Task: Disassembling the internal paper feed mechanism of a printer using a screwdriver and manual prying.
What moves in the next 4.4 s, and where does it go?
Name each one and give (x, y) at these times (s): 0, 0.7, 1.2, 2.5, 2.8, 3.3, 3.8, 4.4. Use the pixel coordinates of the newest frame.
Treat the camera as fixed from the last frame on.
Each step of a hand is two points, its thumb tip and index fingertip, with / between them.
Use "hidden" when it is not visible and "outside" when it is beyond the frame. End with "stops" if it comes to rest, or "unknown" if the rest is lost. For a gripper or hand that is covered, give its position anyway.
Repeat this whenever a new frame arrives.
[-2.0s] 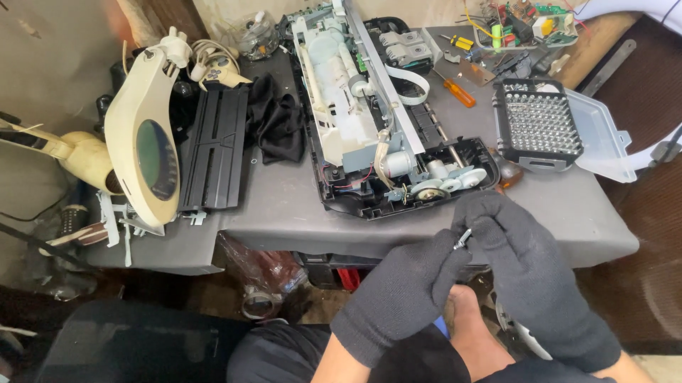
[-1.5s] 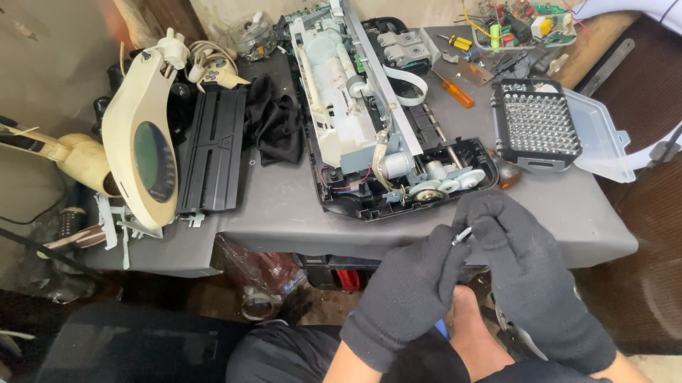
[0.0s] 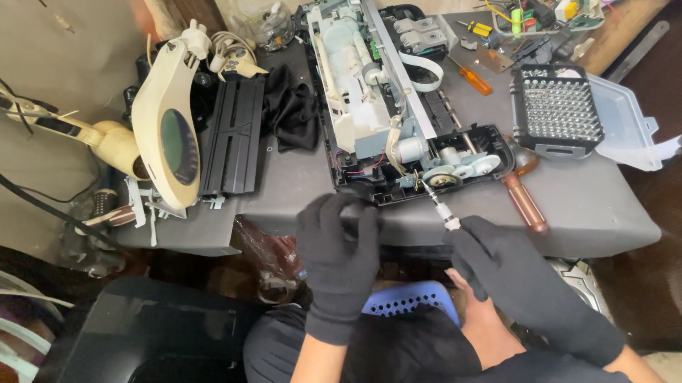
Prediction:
white and black precision screwdriver: (456, 232) (442, 242) (442, 242) (434, 241) (433, 240) (436, 238) (439, 239) (451, 232)
left hand: (370, 208)/(355, 201) (380, 196)/(357, 190) (384, 195)/(355, 188) (383, 193)/(355, 190) (383, 193)/(354, 193) (384, 194)/(358, 195) (384, 194)/(358, 195) (385, 196)/(364, 190)
right hand: (450, 236)/(463, 265) (438, 237)/(448, 272) (429, 226)/(432, 274) (429, 228)/(416, 247) (434, 232)/(417, 246) (430, 234)/(426, 253) (425, 236)/(433, 260) (459, 277)/(455, 237)

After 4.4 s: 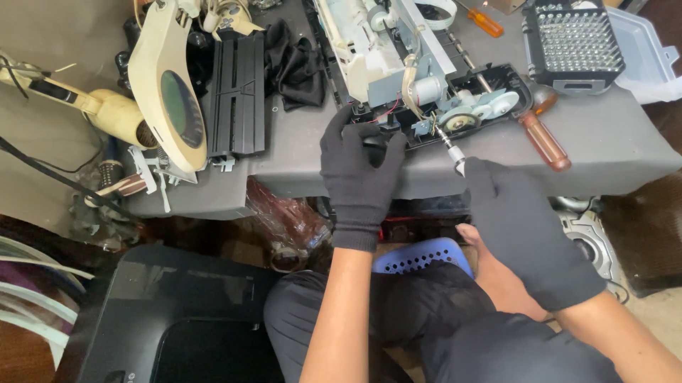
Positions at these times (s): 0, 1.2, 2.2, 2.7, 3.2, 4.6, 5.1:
white and black precision screwdriver: (466, 174) (470, 172) (473, 172) (467, 171) (460, 181) (456, 190) (451, 190)
left hand: (398, 138)/(375, 134) (399, 141)/(376, 137) (397, 140)/(375, 135) (399, 142)/(376, 137) (395, 141)/(376, 130) (478, 238)/(473, 232) (453, 221)/(475, 239)
right hand: (474, 220)/(470, 178) (470, 183)/(483, 193) (456, 171)/(466, 162) (466, 154)/(484, 189) (444, 162)/(451, 165) (435, 171)/(439, 199) (447, 168)/(430, 176)

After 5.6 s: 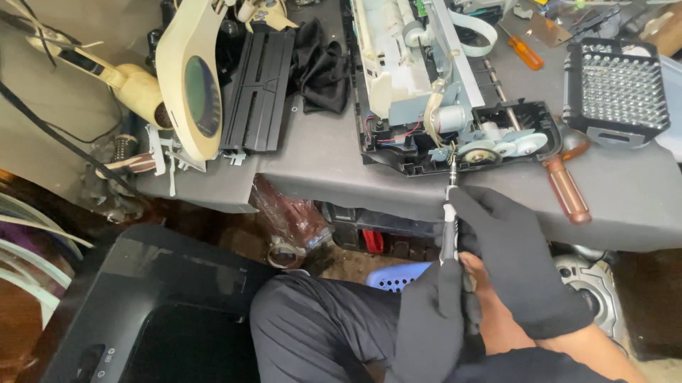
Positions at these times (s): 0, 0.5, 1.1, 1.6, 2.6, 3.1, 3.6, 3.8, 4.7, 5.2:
left hand: (451, 261)/(463, 312) (470, 270)/(464, 280) (458, 265)/(478, 287) (450, 260)/(459, 308) (459, 264)/(468, 276) (468, 272)/(463, 286) (455, 256)/(489, 296) (483, 276)/(486, 269) (469, 266)/(485, 304) (482, 273)/(478, 292)
right hand: (465, 222)/(448, 202) (447, 198)/(442, 214) (456, 192)/(431, 194) (440, 189)/(431, 228) (442, 205)/(464, 230) (457, 232)/(434, 217) (486, 250)/(438, 190) (454, 194)/(444, 216) (445, 203)/(445, 217) (451, 204)/(447, 224)

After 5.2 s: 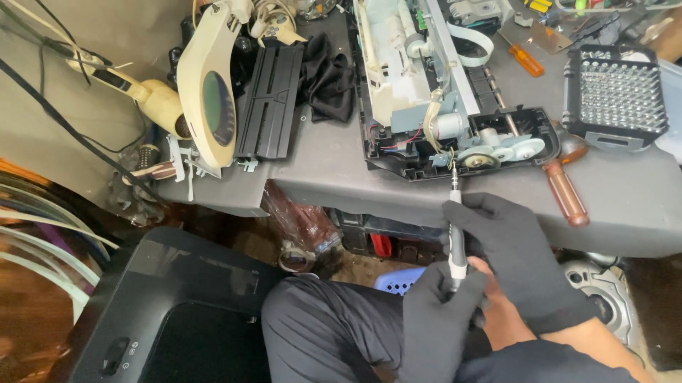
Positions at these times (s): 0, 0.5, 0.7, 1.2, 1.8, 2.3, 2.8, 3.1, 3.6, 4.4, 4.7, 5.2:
white and black precision screwdriver: (456, 223) (456, 220) (458, 220) (456, 221) (457, 226) (464, 229) (452, 242) (445, 245) (428, 248) (530, 245) (564, 239) (662, 149)
tiny silver screw: hidden hidden hidden hidden hidden (463, 166) (434, 181) (413, 192) hidden hidden hidden hidden
left hand: (480, 271)/(477, 290) (467, 267)/(478, 281) (476, 276)/(471, 273) (475, 269)/(458, 294) (458, 271)/(463, 302) (429, 243)/(433, 247) (418, 203)/(419, 188) (411, 198)/(415, 194) (383, 203)/(388, 202) (473, 223)/(477, 216) (519, 213)/(513, 205) (517, 161)/(523, 144)
right hand: (449, 206)/(445, 225) (454, 198)/(445, 214) (453, 200)/(447, 213) (445, 199)/(443, 214) (478, 245)/(442, 200) (468, 247)/(446, 208) (447, 226)/(437, 232) (438, 231)/(432, 231) (420, 228)/(429, 248) (491, 210)/(483, 209) (534, 216)/(524, 216) (602, 114)/(634, 167)

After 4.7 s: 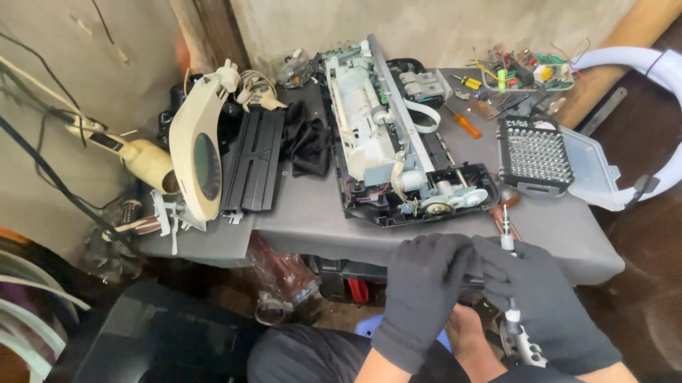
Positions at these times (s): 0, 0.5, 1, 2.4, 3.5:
white and black precision screwdriver: (510, 271) (564, 197) (554, 113) (470, 205) (478, 205)
left hand: (471, 250)/(466, 244) (463, 209)/(465, 196) (323, 166)/(325, 165) (331, 171)/(334, 174) (395, 198)/(423, 188)
right hand: (486, 253)/(477, 253) (521, 171)/(548, 211) (525, 107)/(531, 119) (439, 204)/(456, 205) (451, 184)/(441, 185)

